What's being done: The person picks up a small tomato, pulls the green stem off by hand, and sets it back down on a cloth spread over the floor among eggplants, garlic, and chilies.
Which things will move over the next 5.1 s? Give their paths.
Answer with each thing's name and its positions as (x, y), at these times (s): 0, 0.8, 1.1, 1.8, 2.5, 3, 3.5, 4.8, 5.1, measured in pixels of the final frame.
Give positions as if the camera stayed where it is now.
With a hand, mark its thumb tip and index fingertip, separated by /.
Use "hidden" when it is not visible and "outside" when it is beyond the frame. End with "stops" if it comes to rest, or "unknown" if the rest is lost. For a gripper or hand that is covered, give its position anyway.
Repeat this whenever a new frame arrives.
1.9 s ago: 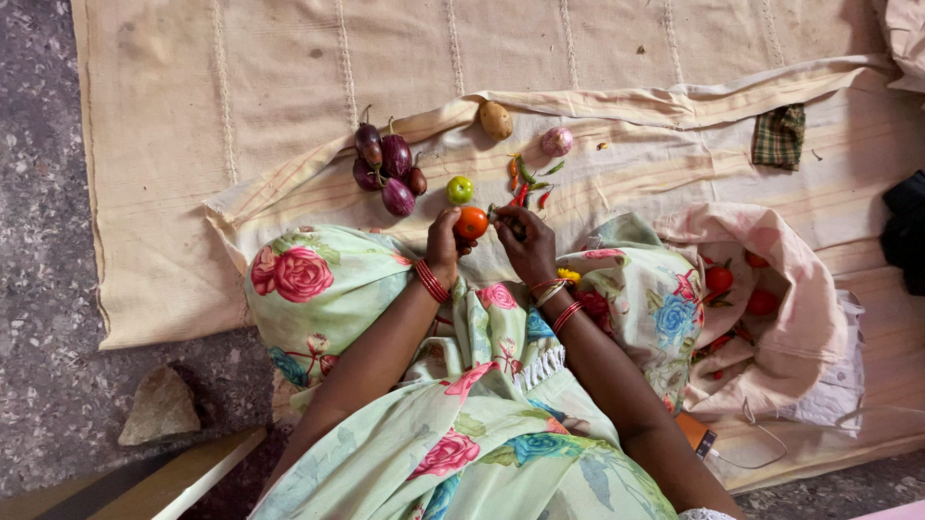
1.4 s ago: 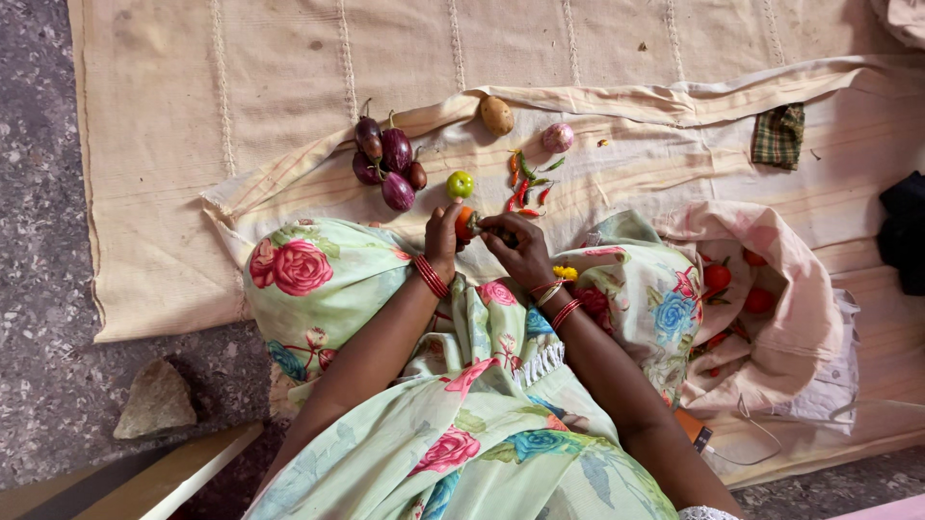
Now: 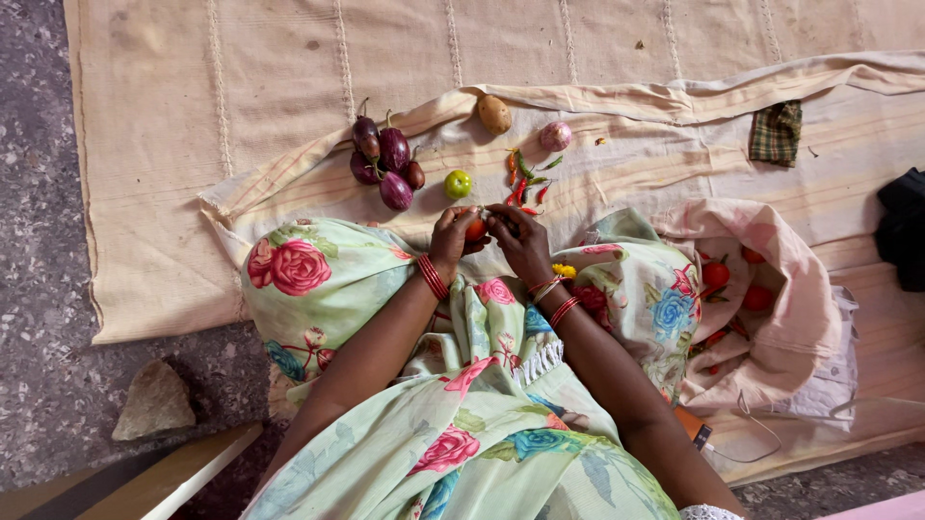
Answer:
red tomato: (474, 228) (472, 219) (461, 214) (469, 225) (464, 222) (463, 221) (466, 226) (470, 216) (480, 218)
left hand: (471, 206)/(474, 211) (462, 205)/(472, 209) (443, 201)/(455, 209) (477, 216)/(475, 211) (481, 216)/(469, 212) (458, 208)/(459, 203) (468, 209)/(460, 205) (469, 209)/(457, 202) (478, 214)/(466, 207)

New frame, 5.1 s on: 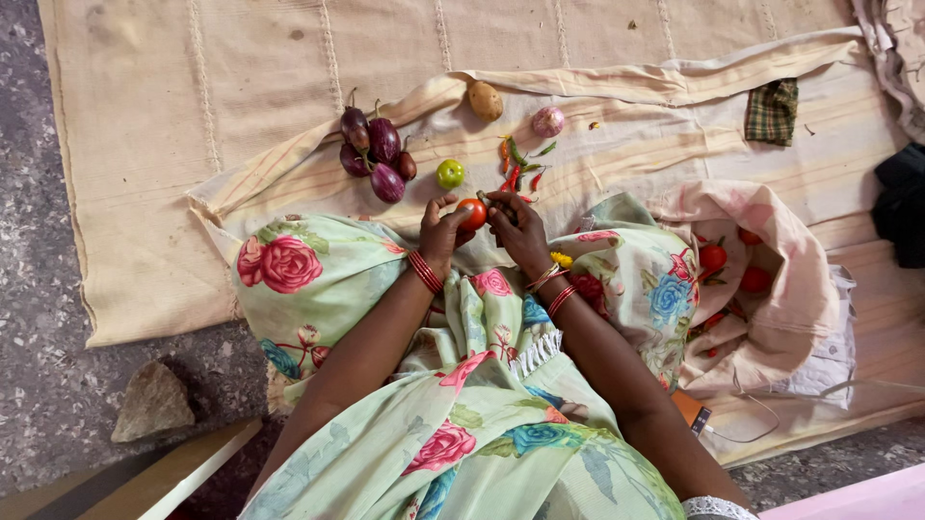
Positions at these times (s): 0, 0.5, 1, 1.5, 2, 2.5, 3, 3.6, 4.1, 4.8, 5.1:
red tomato: (471, 214) (457, 205) (466, 210) (447, 203) (450, 197) (455, 185) stops
small red tomato: (713, 257) (713, 257) (713, 257) (713, 257) (713, 257) (713, 257) (732, 252) (758, 244) (508, 210) (450, 200) (450, 200)
small green checked rag: (491, 207) (484, 211) (488, 204) (487, 210) (494, 210) (536, 199) (782, 237) (642, 212) (532, 191) (479, 206) (471, 217)
left hand: (469, 210)/(456, 203) (460, 203)/(443, 196) (447, 193)/(475, 213) (461, 199)/(439, 188) (452, 203)/(431, 185) (440, 197)/(438, 192) (697, 273)/(706, 254) (701, 280)/(711, 261) (491, 187)/(514, 192) (445, 189)/(448, 188) (446, 190)/(443, 192)
right hand: (492, 209)/(489, 198) (487, 217)/(482, 204) (487, 208)/(483, 195) (488, 216)/(485, 203) (494, 216)/(490, 202) (542, 209)/(540, 183) (762, 265)/(770, 241) (743, 236)/(762, 231) (516, 222)/(523, 191) (488, 210)/(487, 196) (475, 222)/(470, 209)

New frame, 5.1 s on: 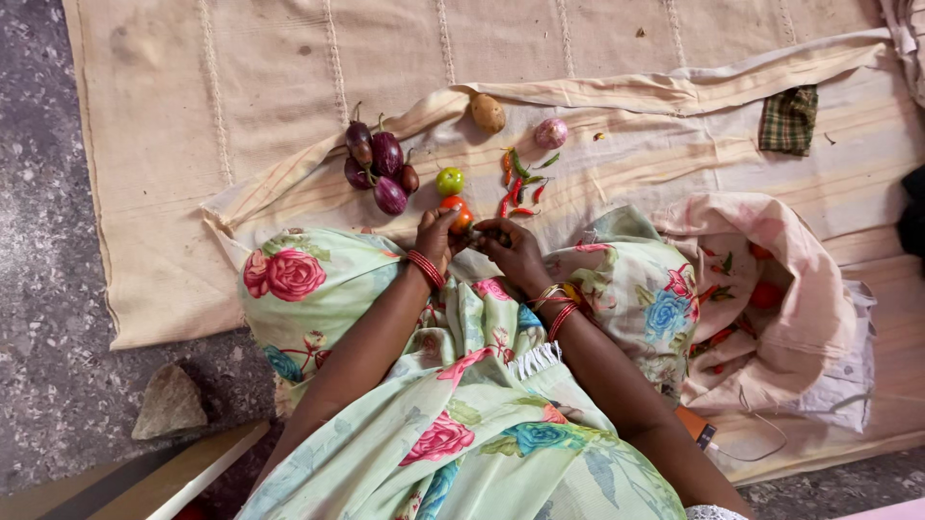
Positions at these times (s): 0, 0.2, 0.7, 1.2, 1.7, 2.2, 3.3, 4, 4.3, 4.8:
small red tomato: (460, 217) (463, 221) (462, 217) (468, 224) (475, 232) (482, 242) (472, 209) (440, 190) (444, 195) (453, 208)
small green checked rag: (480, 235) (485, 233) (492, 228) (499, 244) (502, 260) (522, 274) (489, 227) (461, 217) (464, 225) (467, 240)
left hand: (456, 207)/(453, 209) (461, 210)/(461, 210) (462, 207)/(454, 210) (465, 227)/(463, 218) (468, 237)/(475, 230) (468, 231)/(482, 225) (465, 210)/(480, 209) (454, 192)/(444, 179) (459, 201)/(450, 188) (467, 213)/(462, 199)
right hand: (483, 240)/(479, 227) (489, 234)/(487, 222) (494, 230)/(492, 218) (493, 246)/(498, 225) (493, 274)/(493, 244) (510, 292)/(509, 259) (492, 235)/(502, 212) (751, 182)/(759, 166) (749, 176)/(764, 161) (771, 150)/(799, 133)

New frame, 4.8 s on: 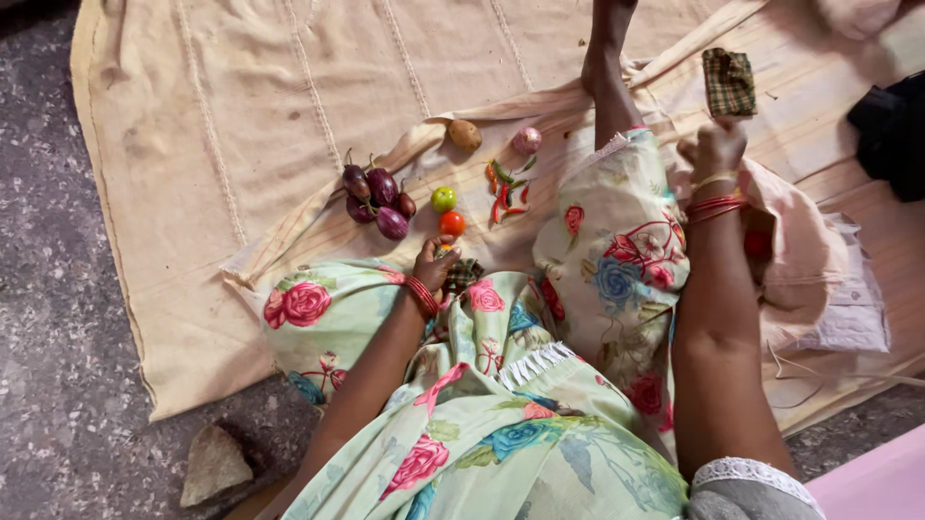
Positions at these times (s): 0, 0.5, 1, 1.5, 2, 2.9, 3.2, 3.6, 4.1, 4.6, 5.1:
small red tomato: (444, 247) (435, 247) (432, 246) (443, 257) (449, 251) (443, 248) (447, 244) (452, 242) (457, 247) (457, 244) (463, 250)
small green checked rag: (462, 274) (457, 270) (456, 266) (468, 262) (472, 267) (487, 250) (489, 246) (466, 253) stops
left hand: (458, 250)/(450, 237) (449, 247)/(442, 236) (443, 243)/(438, 235) (432, 246)/(444, 243) (445, 242)/(444, 233) (426, 236)/(440, 234) (440, 242)/(438, 235) (460, 254)/(454, 232) (466, 258)/(457, 234) (464, 253)/(457, 233) (461, 243)/(456, 241)
right hand: (730, 135)/(753, 113) (601, 156)/(608, 145) (537, 173)/(541, 149) (477, 270)/(465, 252) (482, 272)/(474, 256) (491, 260)/(491, 241) (499, 253)/(498, 235) (479, 262)/(472, 248) stops

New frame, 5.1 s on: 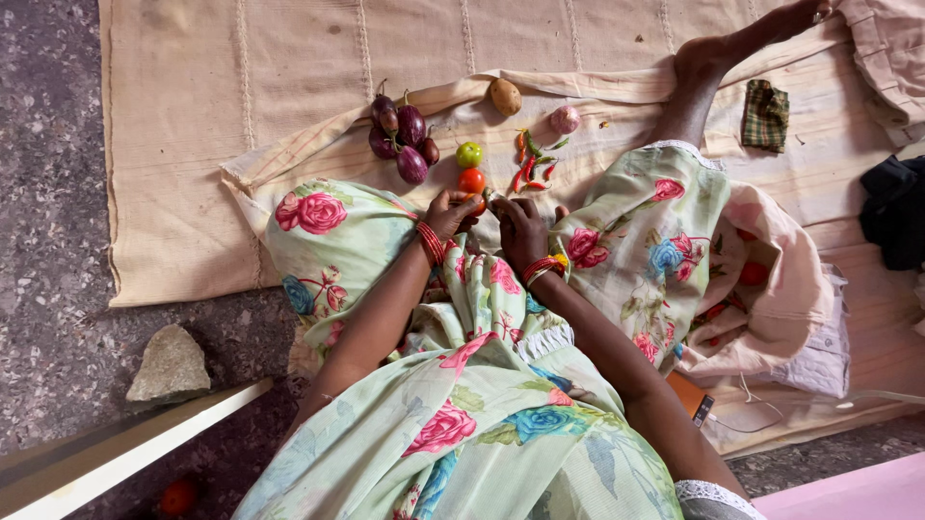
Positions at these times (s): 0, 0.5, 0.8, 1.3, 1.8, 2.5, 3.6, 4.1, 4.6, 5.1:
small green checked rag: (493, 201) (490, 203) (476, 215) (479, 208) (483, 204) (480, 203) (480, 201) stops
left hand: (477, 197)/(469, 195) (465, 185)/(473, 191) (470, 181)/(469, 196) (472, 184)/(475, 192) (465, 185)/(473, 192) (467, 185)/(472, 188) (467, 176)/(469, 187) stops
right hand: (503, 215)/(497, 202) (496, 217)/(490, 209) (483, 236)/(473, 221) (492, 225)/(482, 214) (494, 217)/(489, 208) (490, 220)/(485, 210) (489, 215)/(484, 203) (491, 214)/(486, 202) stops

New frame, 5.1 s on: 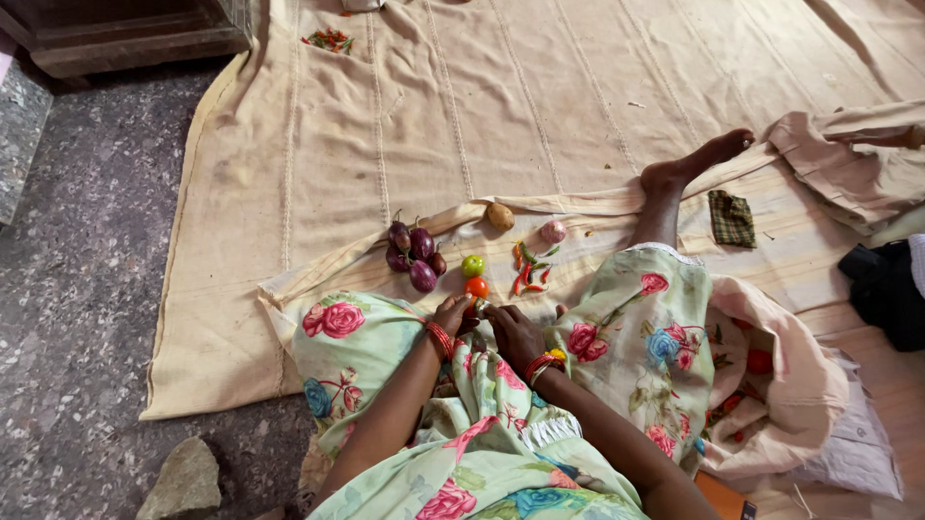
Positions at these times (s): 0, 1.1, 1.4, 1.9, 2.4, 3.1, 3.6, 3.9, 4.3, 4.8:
left hand: (470, 292)/(474, 296) (474, 297)/(480, 299) (477, 298)/(476, 299) (480, 308)/(476, 290) (483, 317)/(476, 293) (475, 323)/(476, 297) (469, 305)/(464, 304) (461, 297)/(459, 303) (465, 299)/(463, 308) (471, 306)/(467, 297)
right hand: (492, 320)/(488, 309) (502, 319)/(498, 304) (503, 318)/(498, 302) (506, 316)/(503, 300) (503, 320)/(498, 305) (493, 327)/(486, 313) (486, 329)/(480, 316) (492, 323)/(484, 312) (483, 334)/(472, 323) (487, 332)/(478, 322)

